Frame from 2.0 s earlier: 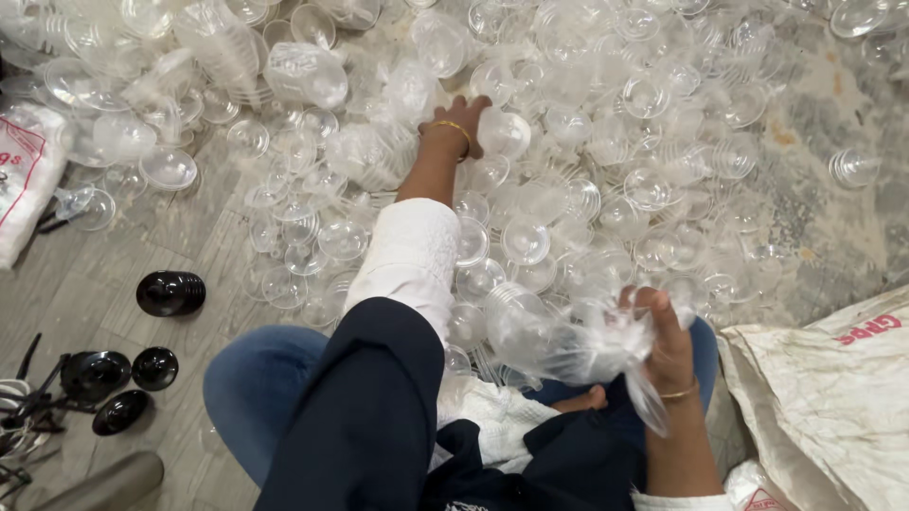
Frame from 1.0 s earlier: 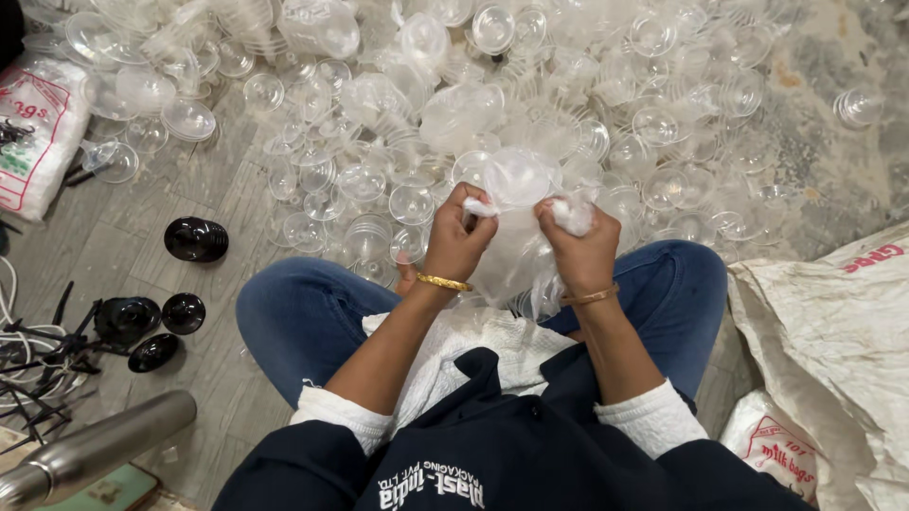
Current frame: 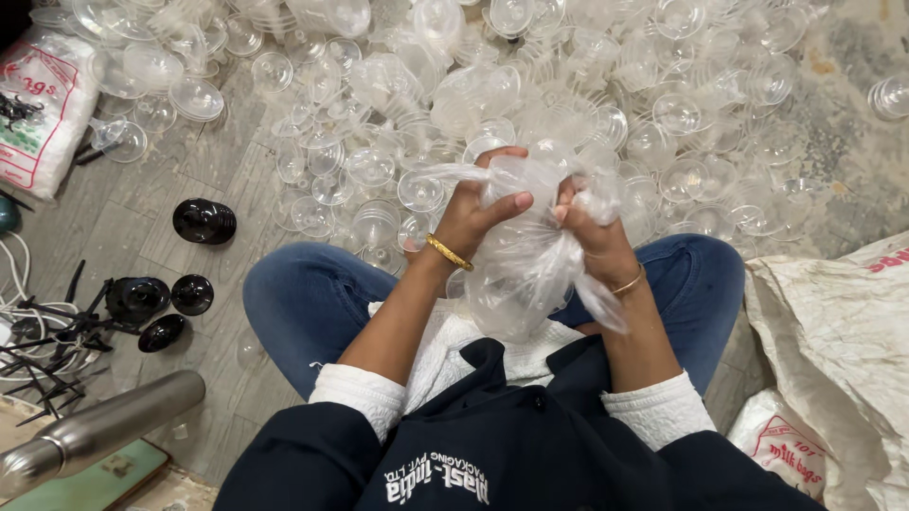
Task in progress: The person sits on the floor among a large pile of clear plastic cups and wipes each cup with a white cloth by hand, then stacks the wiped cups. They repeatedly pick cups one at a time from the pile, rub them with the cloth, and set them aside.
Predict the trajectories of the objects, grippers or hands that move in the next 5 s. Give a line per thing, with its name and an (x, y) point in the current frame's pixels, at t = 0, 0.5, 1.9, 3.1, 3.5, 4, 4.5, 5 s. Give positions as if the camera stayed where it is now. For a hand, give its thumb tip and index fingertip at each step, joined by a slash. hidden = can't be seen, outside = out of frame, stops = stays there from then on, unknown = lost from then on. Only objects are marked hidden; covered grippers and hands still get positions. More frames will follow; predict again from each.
crumpled clear plastic bags: (568, 248) (611, 246) (631, 245) (592, 274) (601, 270) (566, 275) (615, 273) (622, 252)
stack of clear plastic cups: (514, 192) (498, 183) (501, 203) hidden hidden hidden hidden hidden
stack of clear plastic cups: hidden hidden hidden (513, 171) (485, 193) (523, 205) (518, 224) (500, 213)
left hand: (523, 204)/(522, 161) (456, 169)/(485, 136) (470, 165)/(492, 160) (479, 189)/(489, 151) (447, 159)/(452, 141) (488, 190)/(501, 168) (430, 90)/(409, 40) (425, 117)/(435, 108)
right hand: (557, 211)/(564, 205) (615, 198)/(618, 192) (602, 167)/(594, 156) (544, 214)/(556, 183) (580, 195)/(589, 185) (504, 215)/(515, 187) (554, 212)/(569, 194) (577, 183)/(582, 175)

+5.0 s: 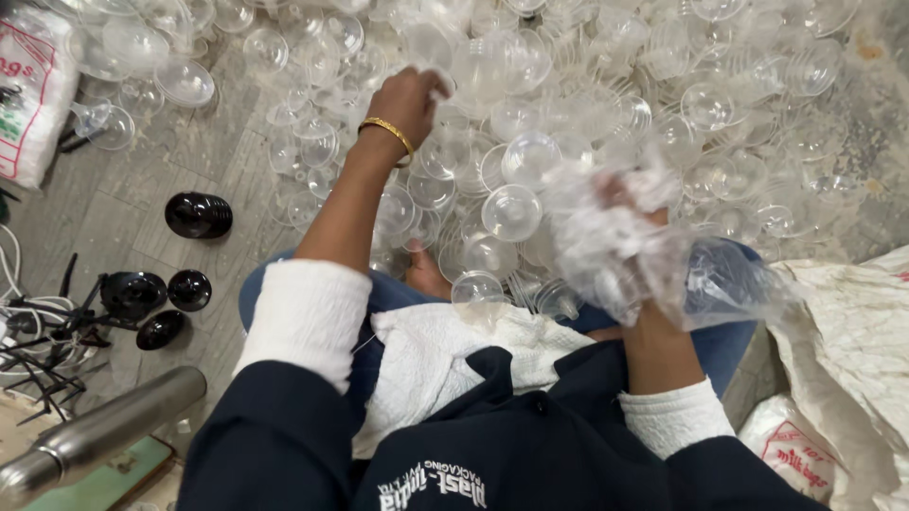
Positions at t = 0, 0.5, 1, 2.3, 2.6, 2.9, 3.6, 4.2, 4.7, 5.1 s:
crumpled clear plastic bags: (639, 255) (654, 274) (636, 274) (656, 264) (631, 285) (612, 299) (604, 258) (559, 181) (665, 294) (772, 462)
stack of clear plastic cups: (425, 57) (419, 56) (434, 45) (522, 167) (514, 198) (512, 220) (520, 216) (535, 295) stops
large white woven sack: (852, 355) (852, 355) (852, 355) (852, 355) (852, 355) (852, 355) (852, 355) (852, 355) (852, 355) outside
left hand: (430, 100)/(441, 92) (405, 79)/(408, 52) (445, 64)/(419, 29) (487, 151)/(505, 113) (474, 138)/(498, 149) (488, 149)/(509, 174) (478, 191)/(540, 168) (537, 188)/(537, 156) (641, 291)/(650, 217) (763, 387)/(761, 382)
right hand: (594, 180)/(599, 171) (615, 196)/(612, 210) (568, 197)/(572, 168) (619, 165)/(610, 153) (585, 186)/(572, 180) (560, 202)/(553, 199) (630, 161)/(636, 163) (559, 158)/(577, 131) (647, 298)/(665, 284) (742, 442)/(767, 442)

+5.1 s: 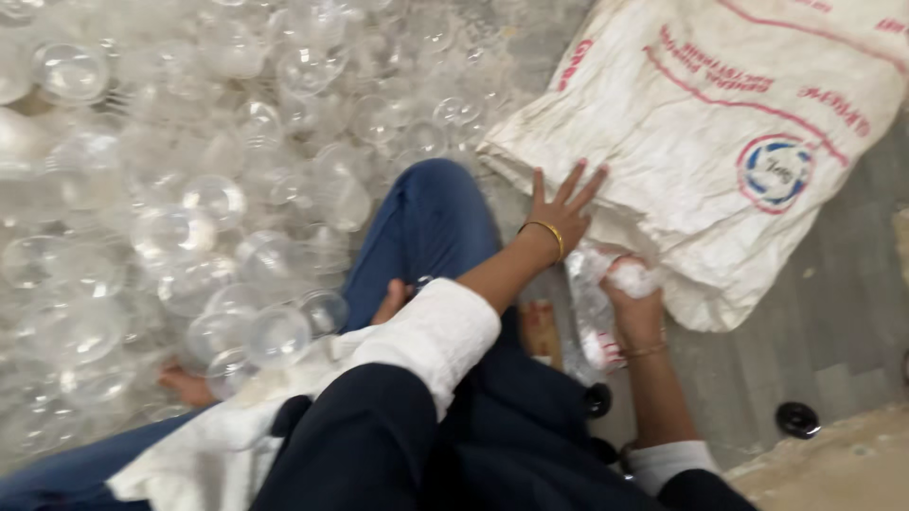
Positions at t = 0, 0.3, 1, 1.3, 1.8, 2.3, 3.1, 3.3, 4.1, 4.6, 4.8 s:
crumpled clear plastic bags: (625, 277) (657, 192) hidden hidden hidden hidden hidden hidden hidden hidden hidden
large white woven sack: (703, 135) (726, 122) (592, 122) (535, 112) (517, 124) stops
stack of clear plastic cups: outside outside outside outside outside (38, 185) (99, 203) (96, 219) (109, 224) (144, 218) (112, 224)
left hand: (579, 228)/(578, 223) (627, 156)/(641, 145) (548, 29)/(560, 2) (349, 161)/(369, 126) outside (135, 212)/(78, 179) (145, 237)/(134, 191) (229, 224)/(132, 189) (204, 230)/(189, 217) (197, 236)/(216, 241) (223, 242)/(202, 219)
right hand: (599, 279)/(612, 265) (643, 174)/(657, 156) (513, 151)/(550, 102) (451, 164)/(452, 136) (277, 242)/(262, 228) (188, 222)/(166, 168) (261, 141)/(250, 126) (256, 163)/(240, 153) (252, 220)/(252, 196) (267, 180)/(282, 188) (239, 199)/(240, 176)

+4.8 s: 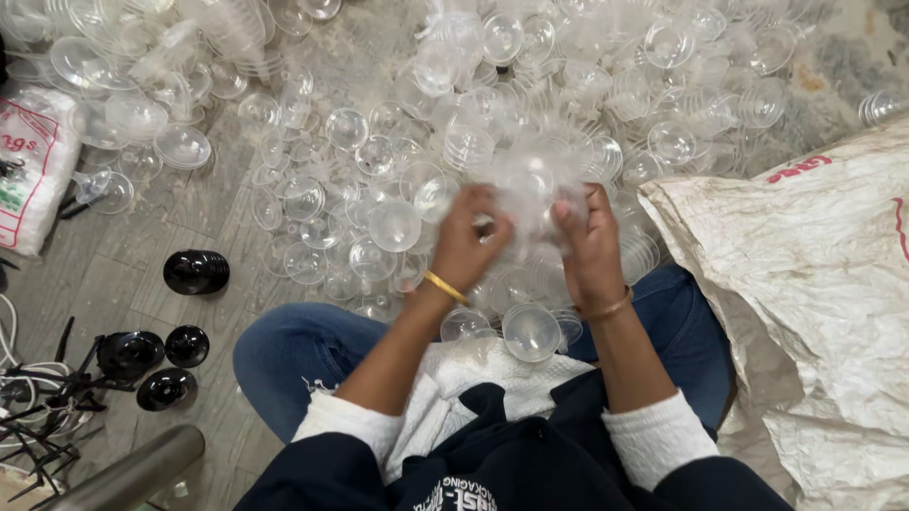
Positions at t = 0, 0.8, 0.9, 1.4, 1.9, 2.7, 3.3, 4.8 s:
stack of clear plastic cups: (443, 60) (432, 65) (412, 65) (538, 227) (530, 235) (540, 224) hidden hidden
stack of clear plastic cups: hidden hidden hidden hidden hidden (433, 50) (491, 224) (526, 259)
crumpled clear plastic bags: hidden (625, 206) (628, 211) (608, 201) (593, 223) (607, 254) (542, 233) (579, 182)
left hand: (508, 225)/(501, 198) (441, 93)/(424, 34) (422, 94)/(402, 43) (526, 223)/(526, 198) (516, 211)/(523, 206) (439, 88)/(422, 29) (521, 257)/(473, 185) (504, 240)/(551, 230)
right hand: (557, 208)/(565, 190) (612, 195)/(623, 196) (608, 196)/(623, 201) (586, 190)/(589, 184) (555, 220)/(572, 209) (599, 258)/(600, 246) (527, 242)/(522, 221) (561, 195)/(566, 169)

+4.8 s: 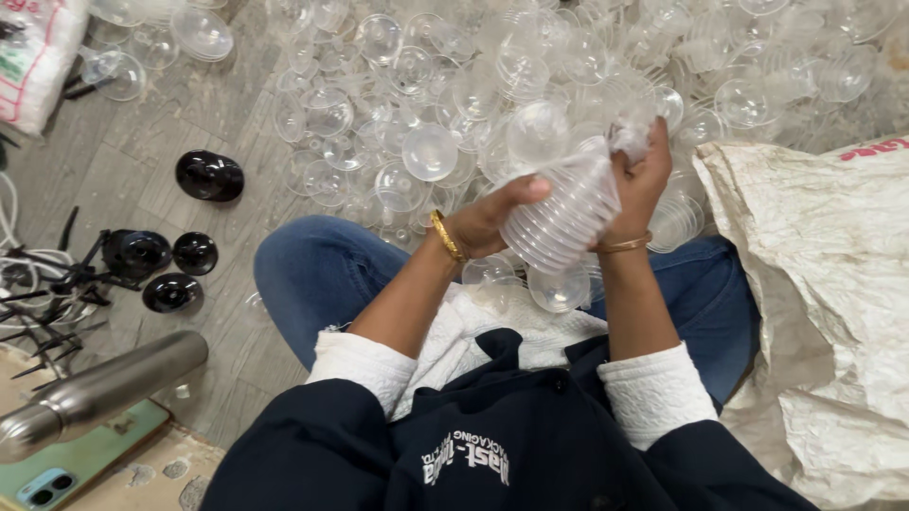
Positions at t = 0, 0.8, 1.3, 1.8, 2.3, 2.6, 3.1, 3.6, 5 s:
stack of clear plastic cups: (561, 210) (559, 169) (537, 157) (502, 129) (495, 119) (461, 91) hidden hidden hidden
stack of clear plastic cups: hidden hidden hidden hidden hidden (536, 137) (537, 133) (548, 197) (569, 193)
crumpled clear plastic bags: (632, 135) (612, 161) (646, 172) (606, 212) (565, 230) (595, 227) (612, 223) (562, 240) (651, 179)
left hand: (549, 184)/(594, 182) (585, 198)/(552, 105) (514, 124)/(538, 107) (463, 102)/(485, 83) (440, 94)/(494, 75) (436, 87)/(415, 56) (545, 158)/(548, 103) (568, 197)/(555, 151) (577, 190)/(580, 142)
right hand: (609, 147)/(620, 118) (593, 171)/(606, 146) (657, 151)/(668, 143) (598, 190)/(598, 177) (543, 222)/(542, 205) (589, 226)/(589, 217) (603, 215)/(632, 187) (552, 223)/(550, 186) (639, 165)/(629, 161)

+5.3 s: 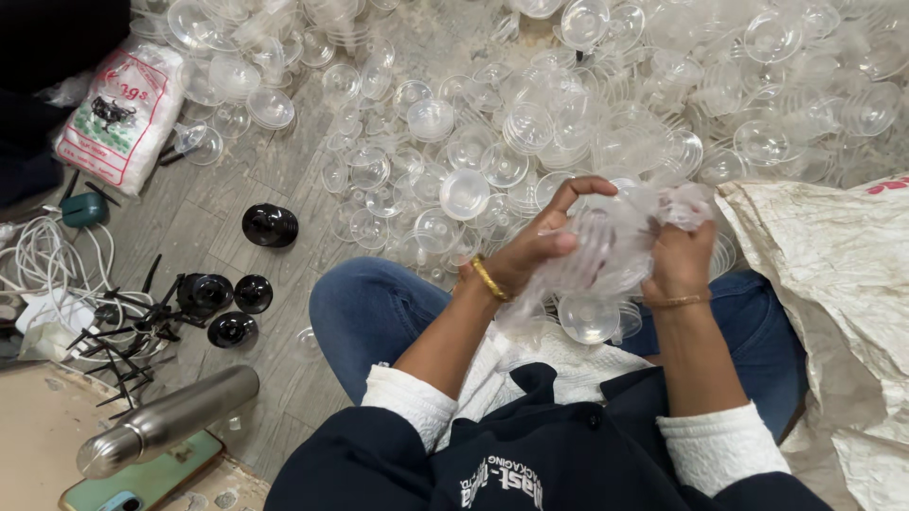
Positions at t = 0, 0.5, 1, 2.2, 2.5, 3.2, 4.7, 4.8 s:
stack of clear plastic cups: (599, 238) (499, 176) hidden hidden hidden hidden hidden hidden
stack of clear plastic cups: hidden hidden hidden (544, 123) (544, 192) (619, 203) (517, 182) (525, 185)
crumpled clear plastic bags: (679, 209) (696, 221) (567, 235) (609, 222) (573, 242) (658, 207) (699, 221) (713, 220)
left hand: (584, 243)/(611, 200) (467, 164)/(489, 158) (454, 152)/(420, 125) (525, 138)/(520, 133) (550, 219)/(545, 214) (578, 255)/(582, 241) (463, 174)/(516, 140) (467, 157)/(485, 131)
right hand: (663, 204)/(662, 193) (725, 190)/(724, 205) (603, 254)/(603, 234) (587, 217)/(598, 185) (559, 239)/(571, 192) (657, 205)/(664, 180) (705, 194)/(707, 194) (722, 197)/(726, 199)

